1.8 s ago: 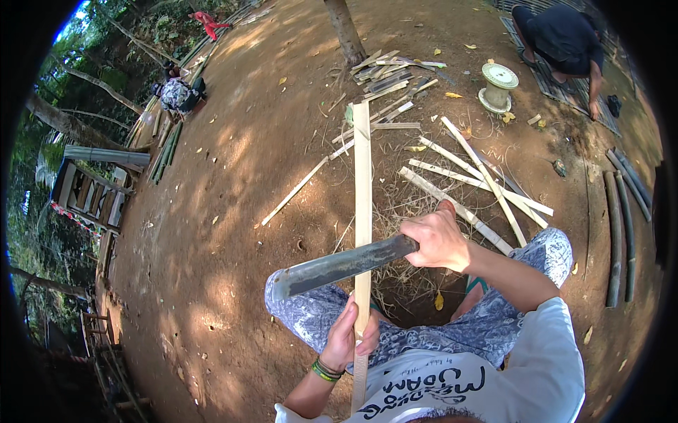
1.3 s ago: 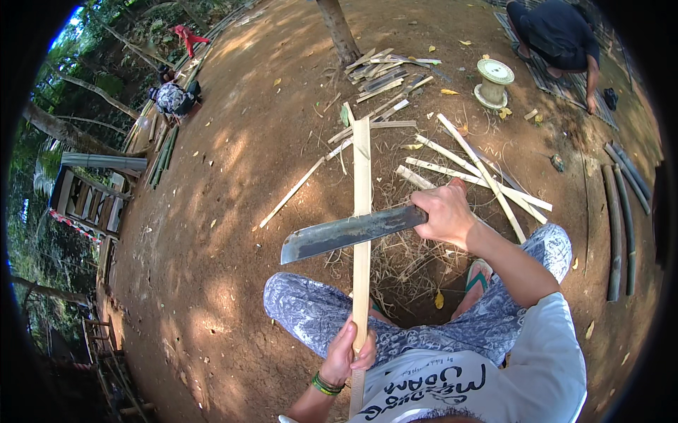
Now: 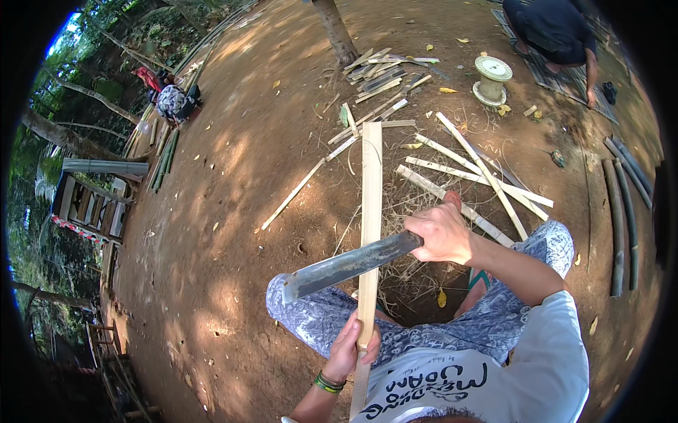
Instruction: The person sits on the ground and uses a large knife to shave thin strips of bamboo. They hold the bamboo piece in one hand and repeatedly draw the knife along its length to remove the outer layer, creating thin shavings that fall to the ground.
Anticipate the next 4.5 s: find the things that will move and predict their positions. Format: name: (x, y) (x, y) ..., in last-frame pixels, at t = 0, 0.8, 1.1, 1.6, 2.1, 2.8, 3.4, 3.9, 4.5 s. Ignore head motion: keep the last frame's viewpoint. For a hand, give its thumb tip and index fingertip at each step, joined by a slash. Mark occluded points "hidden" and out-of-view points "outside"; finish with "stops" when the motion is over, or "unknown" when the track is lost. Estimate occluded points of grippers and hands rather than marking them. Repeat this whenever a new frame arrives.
large machete knife: (366, 259) (394, 179) (422, 108) (364, 263) (368, 224) (426, 111) (377, 202) (394, 182) (472, 91)
long bamboo strip: (369, 264) (373, 285) (373, 288) (373, 250) (376, 257) (369, 275) (385, 269) (384, 279) (362, 300)
left hand: (354, 320)/(372, 305) (354, 351)/(372, 341) (353, 350)/(371, 339) (359, 294)/(376, 278) (370, 310)/(368, 283) (358, 343)/(370, 322) (368, 326)/(377, 302) (364, 345)/(371, 321) (344, 369)/(360, 353)
right hand: (417, 240)/(420, 231) (444, 176)/(449, 177) (455, 150)/(459, 152) (410, 251)/(414, 241) (422, 221)/(426, 214) (458, 154)/(463, 159) (432, 208)/(435, 203) (443, 183)/(446, 181) (484, 137)/(487, 137)

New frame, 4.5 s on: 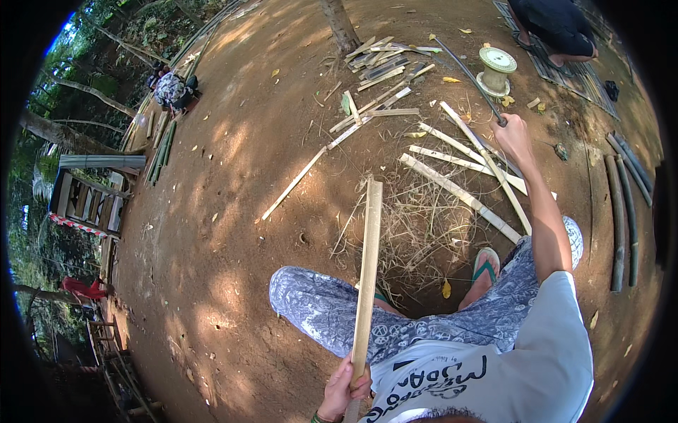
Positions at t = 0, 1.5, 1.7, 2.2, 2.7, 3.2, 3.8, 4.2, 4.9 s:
large machete knife: (474, 80) (373, 248) (376, 244) (394, 177) (470, 66) (375, 211) (397, 173) (421, 102) (369, 261)
long bamboo strip: (367, 294) (382, 220) (384, 219) (384, 251) (363, 276) (389, 250) (388, 265) (372, 268) (372, 229)
left hand: (350, 364)/(365, 348) (379, 286)/(385, 277) (381, 289)/(385, 278) (377, 320)/(385, 310) (362, 354)/(373, 343) (382, 312)/(389, 299) (378, 340)/(382, 326) (370, 329)/(371, 317) (380, 275)/(379, 278)
right hand: (487, 127)/(489, 127) (424, 232)/(426, 220) (426, 226)/(429, 213) (448, 179)/(449, 173) (492, 113)/(497, 117) (430, 209)/(434, 201) (451, 165)/(454, 163) (462, 140)/(467, 142) (418, 243)/(420, 230)

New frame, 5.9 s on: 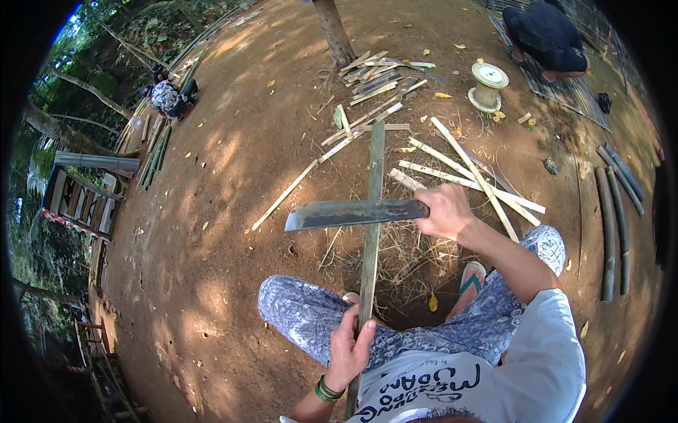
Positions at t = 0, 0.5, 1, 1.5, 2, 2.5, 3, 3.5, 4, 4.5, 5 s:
large machete knife: (369, 213) (418, 120) (431, 104) (470, 91) (359, 241) (356, 265) (369, 219) (404, 146) (359, 245) (387, 181) (424, 110)
long bamboo strip: (370, 262) (402, 275) (383, 267) (394, 273) (364, 261) (366, 242) (375, 266) (380, 284) (370, 276) (375, 284) (385, 279)
left hand: (372, 322)/(365, 307) (366, 370)/(360, 351) (374, 342)/(359, 330) (377, 342)/(365, 334) (372, 289)/(364, 263) (373, 280)/(361, 253) (376, 311)/(365, 278) (368, 359)/(361, 329) (372, 326)/(363, 296) (370, 348)/(363, 318) (365, 343)/(358, 316)
right hand: (422, 216)/(425, 210) (454, 159)/(456, 159) (432, 167)/(426, 171) (454, 144)/(461, 156) (407, 242)/(415, 237) (408, 254)/(412, 247) (421, 218)/(427, 216) (443, 173)/(448, 174) (411, 244)/(417, 236) (436, 193)/(441, 193) (425, 168)/(427, 168)

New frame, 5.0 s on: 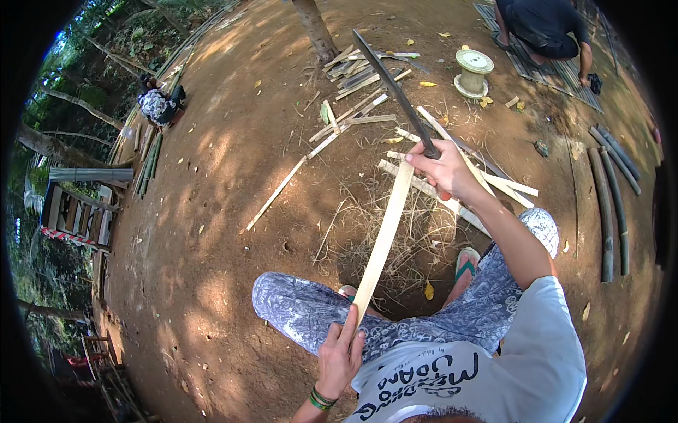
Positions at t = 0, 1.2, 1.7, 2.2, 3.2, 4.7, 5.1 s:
large machete knife: (403, 99) (392, 98) (451, 101) (411, 74) (361, 193) (425, 84) (351, 221)
long bamboo strip: (373, 270) (207, 201) (380, 210) (392, 187) (373, 214) (352, 263) (363, 218)
left hand: (359, 335)/(349, 308) (193, 198)/(205, 162) (341, 289)/(332, 254) (380, 253)/(377, 221) (376, 285)/(361, 247) (349, 364)/(339, 338) (369, 297)/(351, 266)
right hand: (407, 156)/(410, 157) (396, 152)/(388, 160) (423, 123)/(428, 130) (413, 122)/(419, 131) (417, 186)/(419, 184) (449, 127)/(452, 127) (404, 218)/(409, 212)

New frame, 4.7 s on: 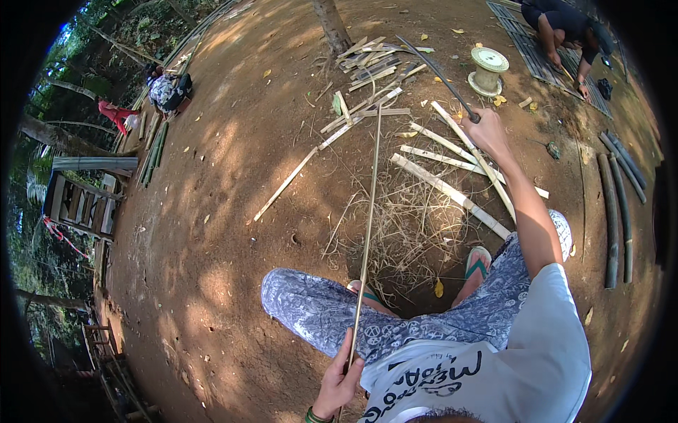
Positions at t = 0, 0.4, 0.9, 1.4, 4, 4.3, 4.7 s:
large machete knife: (443, 79) (367, 216) (381, 178) (402, 146) (571, 171) (560, 166) (490, 191)
long bamboo strip: (366, 259) (381, 213) (385, 229) (382, 256) (601, 138) (575, 140) (553, 152)
left hand: (361, 362)/(351, 335) (385, 295)/(367, 262) (382, 314)/(366, 282) (371, 365)/(362, 337) (396, 242)/(383, 229) (403, 251)/(392, 238) (418, 270)/(409, 259)
right hand: (466, 123)/(468, 124) (422, 215)/(427, 208) (431, 183)/(435, 179) (445, 155)/(445, 154) (575, 200)/(582, 196) (560, 192)/(566, 190) (508, 226)/(513, 214)

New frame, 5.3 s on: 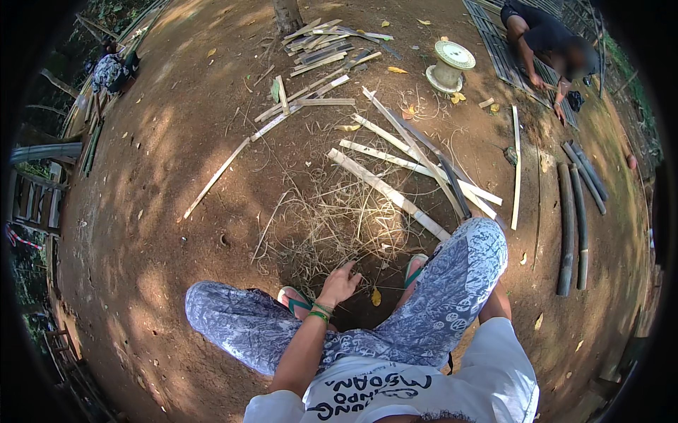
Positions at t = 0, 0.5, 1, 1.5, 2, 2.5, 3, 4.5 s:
large machete knife: (453, 182) (461, 142) (375, 157) (318, 267) (317, 248) (278, 266) (316, 250) (330, 83)
long bamboo strip: (421, 154) (321, 139) (251, 229) (262, 285) (289, 296) (298, 292) (286, 289) (314, 169)
left hand: (359, 275)/(352, 261) (170, 184)/(220, 127) (145, 263)/(170, 239) (159, 367)/(191, 335) outside/(236, 373) outside/(248, 370) (206, 395)/(232, 358) (265, 291)/(272, 251)
right hand: (468, 225)/(476, 218) (481, 183)/(482, 170) (399, 221)/(398, 204) (335, 320)/(341, 306) (342, 290)/(352, 296) (319, 313)/(333, 310) (336, 290)/(350, 286) (316, 175)/(329, 166)

